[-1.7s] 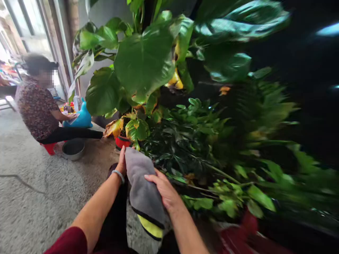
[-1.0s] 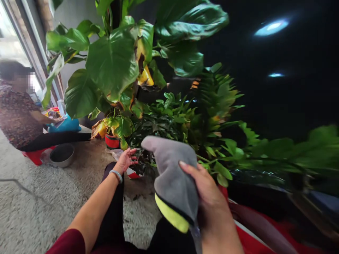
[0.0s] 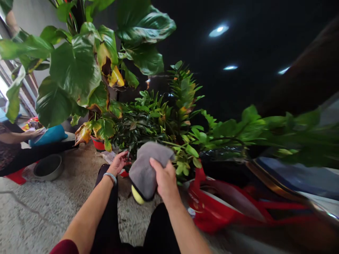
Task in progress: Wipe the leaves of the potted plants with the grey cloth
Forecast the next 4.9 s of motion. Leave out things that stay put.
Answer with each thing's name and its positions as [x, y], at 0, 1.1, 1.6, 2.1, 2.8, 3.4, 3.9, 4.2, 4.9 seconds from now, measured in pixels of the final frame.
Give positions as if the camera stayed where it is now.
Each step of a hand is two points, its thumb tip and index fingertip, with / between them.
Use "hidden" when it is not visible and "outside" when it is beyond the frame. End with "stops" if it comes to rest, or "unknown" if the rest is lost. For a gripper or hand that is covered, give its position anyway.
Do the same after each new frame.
grey cloth with yellow underside: [147, 169] hidden [179, 211] [165, 208] [164, 158] [148, 140] [133, 148] [135, 184] [125, 185]
left hand: [126, 153]/[128, 152] [127, 153]/[128, 152] [127, 154]/[128, 153] [127, 154]/[129, 154] [125, 154]/[127, 153] [124, 154]/[127, 154] [124, 155]/[127, 157] [120, 152]/[125, 154] [113, 160]/[116, 163]

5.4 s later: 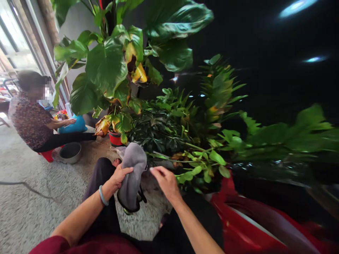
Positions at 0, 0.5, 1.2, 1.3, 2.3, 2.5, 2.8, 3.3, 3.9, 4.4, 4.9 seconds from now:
grey cloth with yellow underside: [132, 176] [136, 154] [125, 164] [127, 152] [158, 153] [158, 137] [144, 189] [149, 210] [148, 204] [142, 126] [131, 124]
left hand: [134, 169]/[133, 166] [140, 150]/[139, 144] [129, 155]/[130, 151] [127, 147]/[128, 142] [153, 156]/[158, 150] [157, 142]/[158, 137] [140, 192]/[146, 187] [148, 215]/[153, 207] [147, 209]/[152, 200] [141, 131]/[142, 127] [130, 124]/[131, 124]
right hand: [150, 170]/[152, 170] [170, 157]/[171, 158] [167, 164]/[168, 164] [168, 165]/[168, 164] [171, 168]/[173, 167] [171, 166]/[172, 165] [169, 169]/[171, 166] [172, 173]/[174, 170] [173, 169]/[176, 168] [173, 168]/[177, 167] [173, 166]/[176, 164]

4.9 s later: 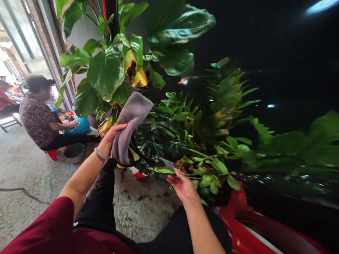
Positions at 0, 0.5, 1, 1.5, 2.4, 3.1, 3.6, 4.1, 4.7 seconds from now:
grey cloth with yellow underside: [130, 127] [129, 132] [134, 150] [158, 160] [165, 162] [157, 177] [155, 168] [161, 155] [146, 166]
left hand: [128, 127]/[130, 127] [126, 135]/[129, 133] [130, 152]/[134, 146] [150, 159]/[156, 154] [170, 159]/[172, 154] [159, 173]/[162, 170] [165, 164]/[166, 160] [163, 157]/[163, 152] [154, 164]/[154, 160]
right hand: [174, 172]/[177, 171] [173, 174]/[175, 173] [175, 172]/[178, 174] [176, 177]/[177, 177] [180, 177]/[181, 176] [179, 179]/[181, 179] [181, 172]/[180, 172] [182, 171]/[180, 171] [179, 172]/[178, 172]

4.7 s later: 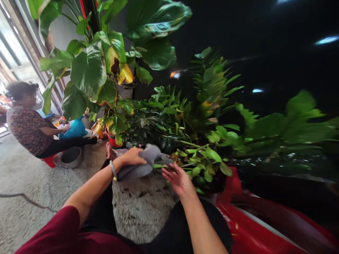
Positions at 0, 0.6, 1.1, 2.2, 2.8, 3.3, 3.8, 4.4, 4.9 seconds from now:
grey cloth with yellow underside: [139, 164] [131, 159] [125, 153] [116, 167] [113, 165] [124, 157] [132, 144] [147, 155] [157, 152]
left hand: [146, 161]/[147, 157] [134, 156]/[133, 151] [128, 149]/[127, 146] [120, 158]/[119, 155] [115, 152]/[114, 150] [127, 150]/[126, 148] [135, 142]/[135, 139] [155, 152]/[154, 148] [161, 148]/[161, 146]
right hand: [172, 166]/[172, 166] [173, 165]/[171, 162] [175, 165]/[171, 161] [175, 159]/[171, 157] [172, 160]/[170, 157] [172, 159]/[169, 156] [172, 159]/[170, 157] [173, 159]/[171, 158] [175, 160]/[173, 160]

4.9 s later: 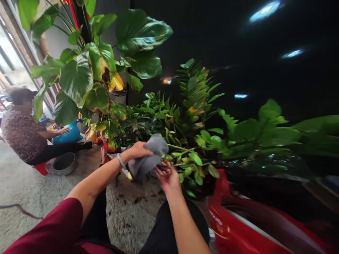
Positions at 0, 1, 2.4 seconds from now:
grey cloth with yellow underside: [148, 157] [157, 139] [132, 174]
left hand: [151, 153]/[151, 150] [153, 137]/[154, 136] [128, 171]/[132, 164]

